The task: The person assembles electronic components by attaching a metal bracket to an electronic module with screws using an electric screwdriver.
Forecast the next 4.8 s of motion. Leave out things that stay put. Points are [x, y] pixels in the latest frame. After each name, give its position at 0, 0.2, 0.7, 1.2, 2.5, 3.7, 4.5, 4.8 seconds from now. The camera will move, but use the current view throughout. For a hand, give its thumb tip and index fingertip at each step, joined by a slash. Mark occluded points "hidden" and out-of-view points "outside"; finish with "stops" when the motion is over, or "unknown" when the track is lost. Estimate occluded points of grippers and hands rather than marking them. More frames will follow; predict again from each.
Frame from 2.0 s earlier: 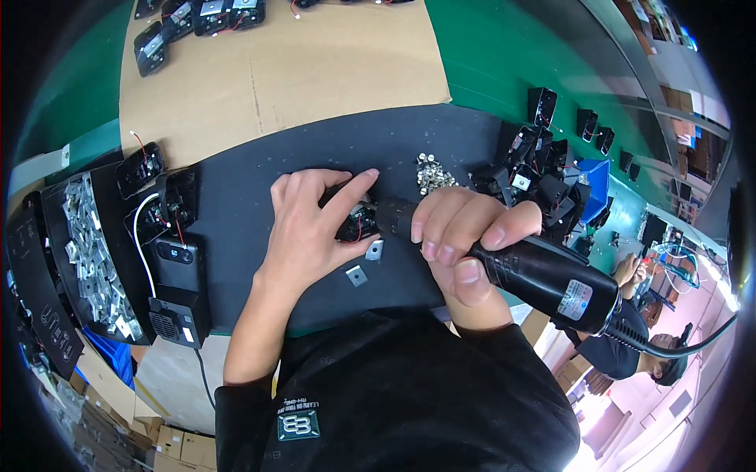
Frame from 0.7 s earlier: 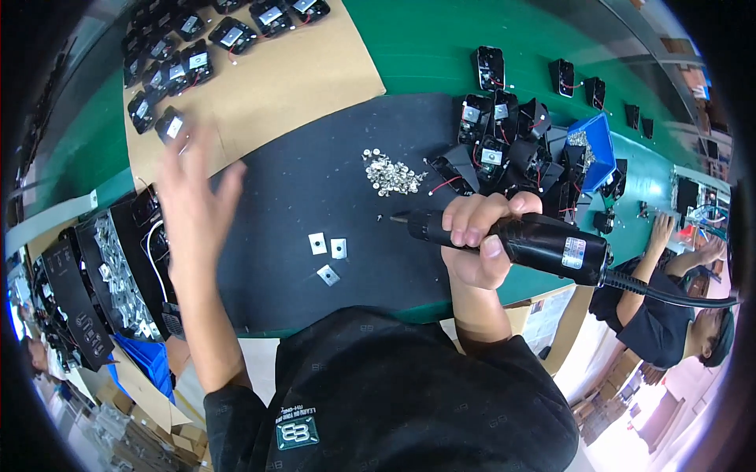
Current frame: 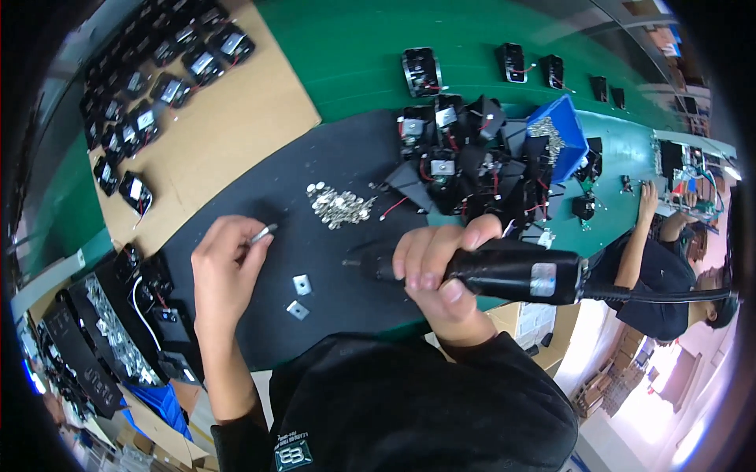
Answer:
black electric screwdriver: [472, 268] [486, 279] [500, 283] [494, 275] [393, 343] [308, 286] [291, 284] [294, 282]
black electronic module with red wire: [422, 72] [422, 72] [412, 73] [311, 148] [262, 258] [276, 264] stops
square metal bracket: [262, 234] [352, 131] [413, 71] [313, 141] [260, 255] [275, 256] stops
left hand: [271, 239]/[261, 234] [344, 148]/[327, 139] [405, 73]/[396, 60] [298, 143]/[292, 122] [315, 318]/[301, 311] [292, 282]/[265, 234] stops
right hand: [444, 291]/[472, 239] [441, 299]/[473, 251] [447, 315]/[480, 260] [469, 311]/[489, 255] [413, 388]/[436, 321] [292, 302]/[320, 243] [278, 303]/[292, 268] [281, 303]/[301, 261]

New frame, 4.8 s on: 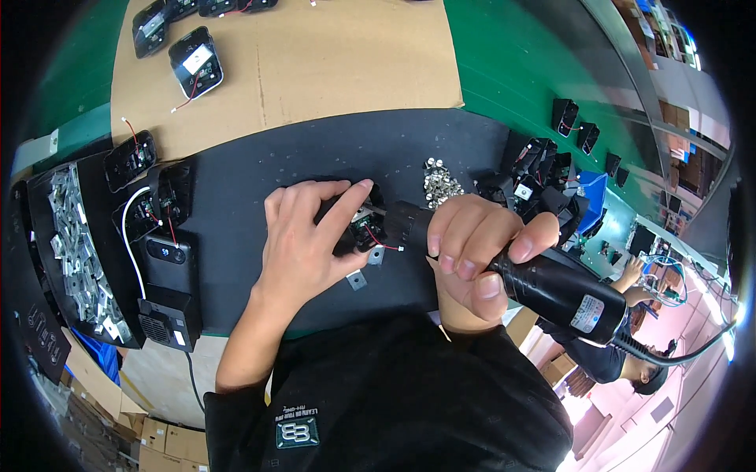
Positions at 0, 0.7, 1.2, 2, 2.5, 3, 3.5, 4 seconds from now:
black electric screwdriver: [510, 267] [514, 243] [516, 242] [500, 273] [507, 282] [503, 283] [498, 282] [493, 269]
right hand: [478, 283]/[524, 250] [514, 279]/[541, 220] [543, 305]/[539, 209] [568, 356]/[608, 243] [572, 365]/[621, 273] [568, 377]/[607, 288] [539, 403]/[610, 305] [505, 369]/[577, 273]

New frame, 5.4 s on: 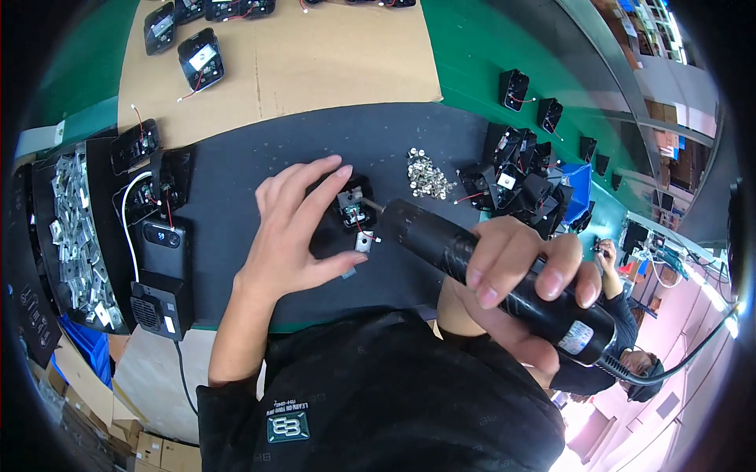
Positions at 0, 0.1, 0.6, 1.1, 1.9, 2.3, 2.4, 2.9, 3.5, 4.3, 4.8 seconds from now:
black electric screwdriver: [499, 271] [507, 286] [539, 271] [501, 265] [544, 298] [540, 309] [541, 311] [532, 279] [504, 243] [499, 232] [499, 226]
left hand: [352, 244]/[350, 171] [355, 251]/[354, 189] [335, 235]/[342, 223] [354, 260]/[361, 249] [342, 295]/[341, 283] [348, 303]/[349, 290] [350, 302]/[351, 288] [358, 285]/[356, 278] [342, 242]/[342, 168] [347, 238]/[359, 171] [350, 232]/[361, 171]
right hand: [539, 379]/[597, 294] [550, 387]/[606, 304] [579, 342]/[585, 261] [468, 292]/[501, 219] [594, 342]/[629, 283] [587, 357]/[618, 307] [588, 356]/[617, 308] [582, 327]/[595, 269] [504, 281]/[537, 225] [480, 270]/[522, 220] [466, 256]/[492, 218]

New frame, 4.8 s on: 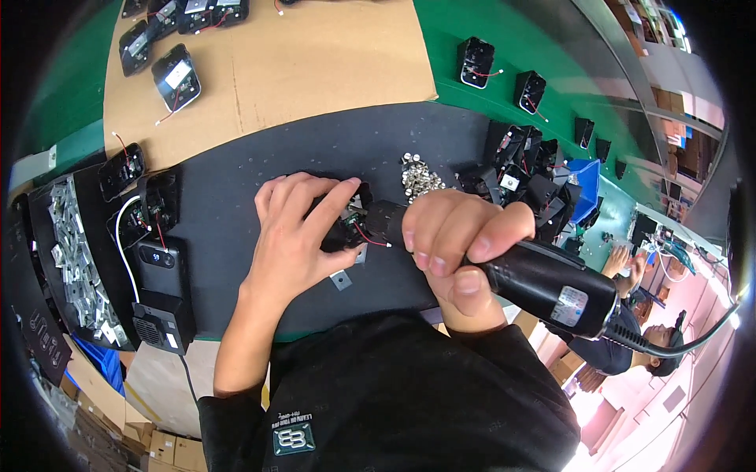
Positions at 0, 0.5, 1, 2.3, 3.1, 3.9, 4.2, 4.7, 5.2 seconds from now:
black electric screwdriver: [494, 260] [577, 284] [550, 201] [544, 258] [532, 256] [542, 261] [540, 261] [552, 301] [550, 301]
black electronic module with red wire: [346, 216] [354, 198] [288, 77] [265, 60] stops
square metal bracket: [352, 205] [347, 189] [283, 71] [263, 55] stops
square metal bracket: [340, 280] [340, 280] [340, 280] [340, 280] [343, 281] [326, 200] [338, 200] stops
left hand: [348, 246]/[354, 185] [336, 222]/[345, 158] [264, 113]/[269, 37] [320, 277]/[329, 241] [334, 288]/[334, 278] [314, 209]/[307, 200] [317, 216]/[313, 194] [394, 285]/[380, 269] [384, 293]/[389, 277]
right hand: [456, 292]/[487, 251] [570, 308]/[595, 255] [537, 190]/[552, 156] [562, 283]/[563, 238] [551, 279]/[552, 234] [553, 288]/[554, 240] [553, 291]/[553, 241] [578, 343]/[589, 293] [590, 339]/[592, 289]

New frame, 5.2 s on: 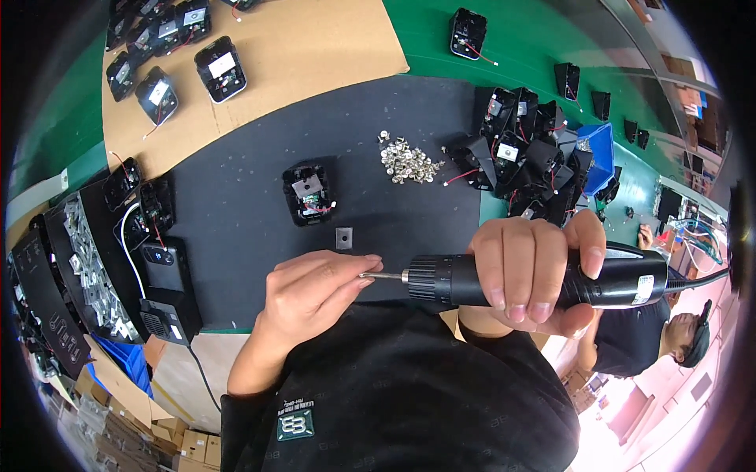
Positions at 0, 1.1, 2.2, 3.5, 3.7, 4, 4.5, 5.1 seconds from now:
black electric screwdriver: [541, 280] [502, 240] [447, 232] [560, 194] [559, 199] [564, 201] [570, 201] [555, 207]
black electronic module with red wire: [310, 194] [310, 194] [312, 198] [276, 65] stops
black electronic module with red wire: [468, 34] [468, 34] [468, 34] [468, 34] [468, 34] [468, 34] [424, 20] [325, 197]
square metal bracket: [307, 186] [307, 186] [319, 186] [275, 64] stops
square metal bracket: [344, 238] [344, 238] [344, 238] [327, 232] [335, 191] [378, 55] [397, 18] [321, 200]
left hand: [365, 278]/[367, 261] [321, 240]/[309, 167] [329, 226]/[329, 163] [331, 242]/[325, 221] [334, 206]/[322, 189] [372, 67]/[362, 53] [396, 18]/outside [328, 212]/[334, 168]
right hand: [594, 328]/[594, 264] [541, 297]/[542, 229] [398, 274]/[431, 221] [566, 209]/[566, 160] [559, 212]/[561, 170] [562, 213]/[558, 177] [564, 217]/[561, 177] [586, 237]/[575, 187]

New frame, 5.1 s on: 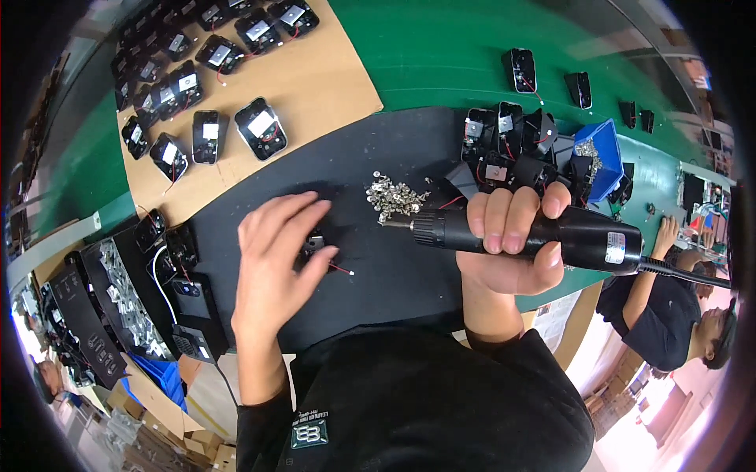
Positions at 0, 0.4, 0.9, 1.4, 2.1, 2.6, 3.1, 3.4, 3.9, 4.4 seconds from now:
black electric screwdriver: [529, 234] [548, 244] [557, 244] [558, 259] [526, 328] [493, 348] [428, 305] [408, 291] [393, 306] [535, 310]
black electronic module with red wire: [307, 244] hidden hidden hidden [308, 251] [308, 251] [321, 250] [323, 249] [321, 248] [351, 212]
left hand: [323, 251]/[322, 213] [385, 231]/[382, 215] [384, 217]/[388, 204] [379, 233]/[384, 223] [347, 299]/[361, 289] [334, 299]/[352, 290] [333, 273]/[316, 215] [338, 269]/[323, 216] [338, 266]/[324, 214] [357, 241]/[353, 178]
right hand: [564, 264]/[553, 208] [585, 271]/[582, 217] [593, 269]/[591, 217] [597, 290]/[595, 236] [588, 380]/[594, 319] [531, 418]/[548, 365] [429, 354]/[442, 284] [396, 336]/[408, 265] [339, 319]/[352, 295] [552, 358]/[573, 301]

